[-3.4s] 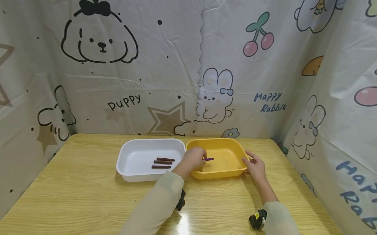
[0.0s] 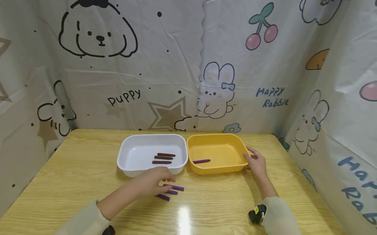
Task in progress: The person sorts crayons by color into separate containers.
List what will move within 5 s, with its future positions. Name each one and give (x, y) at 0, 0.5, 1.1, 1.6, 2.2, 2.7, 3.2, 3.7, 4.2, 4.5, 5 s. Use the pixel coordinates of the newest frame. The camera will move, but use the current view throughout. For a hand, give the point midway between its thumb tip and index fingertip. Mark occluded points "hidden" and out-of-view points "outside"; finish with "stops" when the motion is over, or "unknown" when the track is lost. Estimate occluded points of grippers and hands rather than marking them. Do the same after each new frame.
purple crayon: (163, 197) (162, 197) (162, 197) (164, 196) (169, 188) (176, 177) (180, 163) (182, 154) (186, 149) (189, 148) (196, 147)
left hand: (173, 184) (166, 197) (163, 196) (166, 196) (172, 188) (177, 177) (181, 164) (182, 155) (186, 149) (190, 148) (194, 147)

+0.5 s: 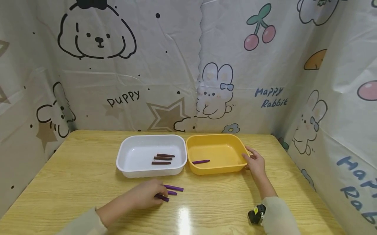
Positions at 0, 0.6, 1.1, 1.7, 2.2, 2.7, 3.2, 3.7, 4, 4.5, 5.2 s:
purple crayon: (161, 197) (161, 198) (163, 196) (168, 188) (174, 177) (179, 164) (181, 154) (184, 149) (188, 148) (195, 147) (203, 149)
left hand: (165, 198) (162, 197) (165, 196) (171, 189) (176, 177) (180, 164) (181, 155) (185, 149) (189, 149) (193, 148) (201, 149)

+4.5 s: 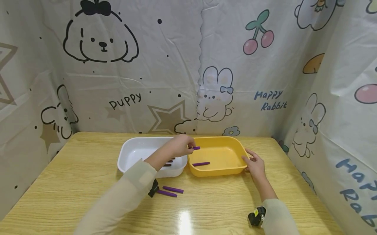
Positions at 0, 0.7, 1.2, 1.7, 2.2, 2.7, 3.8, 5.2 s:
purple crayon: (194, 148) (203, 150) (204, 156) (205, 157) (201, 154) stops
left hand: (194, 150) (202, 151) (201, 157) (200, 158) (203, 158) (199, 157) (184, 175) (167, 193)

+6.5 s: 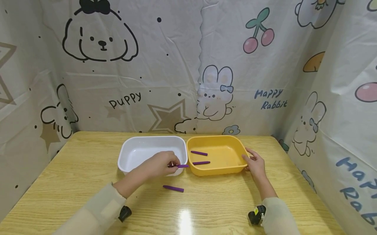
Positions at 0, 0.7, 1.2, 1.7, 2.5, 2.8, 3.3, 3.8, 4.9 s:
purple crayon: (178, 166) (191, 155) (200, 151) (204, 151) (206, 157) (206, 158) (205, 160) hidden (199, 158)
left hand: (178, 167) (190, 156) (198, 153) (202, 152) (202, 157) (201, 159) (200, 159) (203, 159) (194, 159)

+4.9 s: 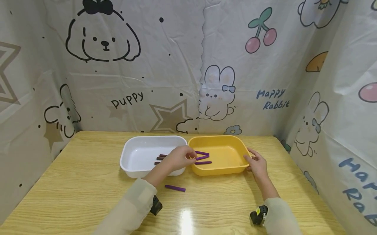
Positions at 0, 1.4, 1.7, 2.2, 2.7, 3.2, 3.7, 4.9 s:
purple crayon: (175, 188) (175, 188) (177, 188) (177, 188) (180, 185) (188, 175) (203, 161) (212, 156)
left hand: (196, 159) (179, 184) (178, 186) (177, 187) (181, 185) (189, 176) (202, 162) (210, 157)

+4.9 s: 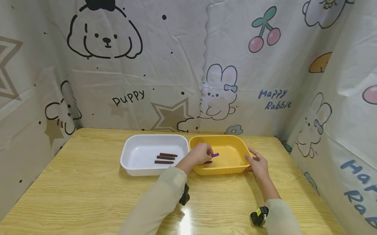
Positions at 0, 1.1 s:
purple crayon: (213, 155) (207, 166)

